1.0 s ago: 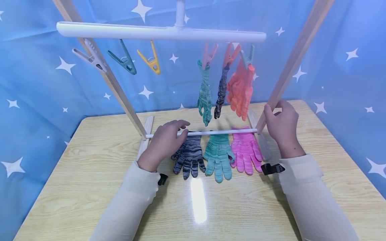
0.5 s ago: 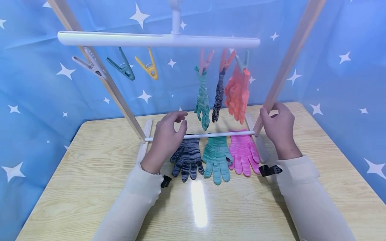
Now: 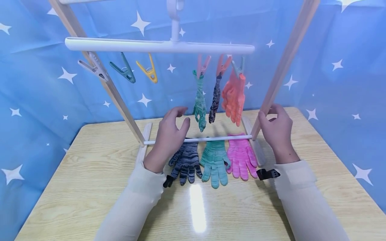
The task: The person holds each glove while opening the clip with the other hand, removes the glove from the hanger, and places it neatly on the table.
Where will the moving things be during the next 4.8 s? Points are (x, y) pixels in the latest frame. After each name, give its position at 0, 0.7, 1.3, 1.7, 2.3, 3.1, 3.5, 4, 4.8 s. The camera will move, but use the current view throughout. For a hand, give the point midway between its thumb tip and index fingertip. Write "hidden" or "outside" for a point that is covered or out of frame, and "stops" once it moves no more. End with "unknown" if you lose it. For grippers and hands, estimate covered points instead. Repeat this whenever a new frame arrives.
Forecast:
green striped glove: (200, 102) (199, 103) (200, 104) (199, 107) (198, 110) (197, 107) (197, 109) (196, 111) (201, 113)
left hand: (193, 113) (201, 82) (201, 75) (200, 80) (198, 86) (194, 88) (196, 87) (200, 87) (204, 89)
right hand: (268, 107) (268, 108) (267, 108) (267, 108) (276, 101) (230, 83) (214, 73) (205, 75) (208, 75)

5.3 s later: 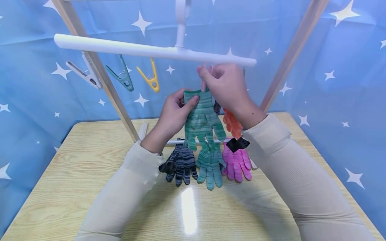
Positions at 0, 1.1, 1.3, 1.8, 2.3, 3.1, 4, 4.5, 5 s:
green striped glove: (201, 119) (180, 128) (176, 130) (162, 141) (150, 150) (123, 167) (110, 170) (111, 167) (113, 162)
left hand: (204, 96) (184, 107) (178, 109) (165, 121) (153, 133) (125, 148) (111, 152) (112, 149) (118, 145)

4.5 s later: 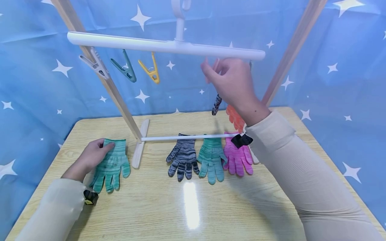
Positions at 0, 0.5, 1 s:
left hand: (114, 146) (120, 142) (123, 140)

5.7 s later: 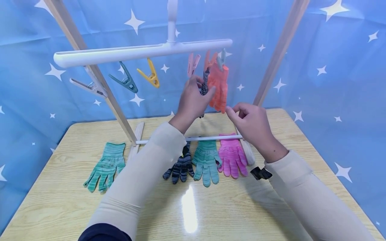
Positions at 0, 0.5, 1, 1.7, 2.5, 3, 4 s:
black and grey striped glove: (204, 88) (205, 88) (205, 93) (202, 110) (204, 109) (200, 109) (197, 108)
orange clip: (208, 62) (208, 62) (208, 62) (212, 77) (211, 77) (206, 81) (203, 82)
left hand: (214, 85) (212, 87) (212, 93) (212, 104) (214, 106) stops
right hand: (233, 113) (228, 109) (223, 94) (219, 82) (217, 82) (220, 81) (221, 78)

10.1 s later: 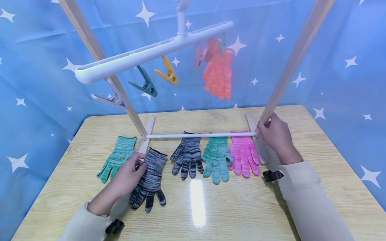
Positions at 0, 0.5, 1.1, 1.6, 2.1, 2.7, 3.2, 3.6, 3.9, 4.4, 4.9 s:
black and grey striped glove: (150, 178) (151, 182) (153, 183) (155, 184) (158, 180) (156, 187) stops
orange glove: (218, 74) (218, 74) (218, 74) (218, 74) (218, 74) (218, 74) (218, 74) (218, 74) (218, 74) (218, 74) (238, 78)
left hand: (151, 161) (153, 162) (156, 169) (162, 180) (163, 175) (165, 167) (183, 144) (201, 121) (216, 101) (230, 79) (237, 65)
right hand: (267, 120) (267, 120) (267, 119) (267, 119) (266, 118) (266, 118) (267, 119) (272, 114) (270, 110) (250, 92) (249, 82)

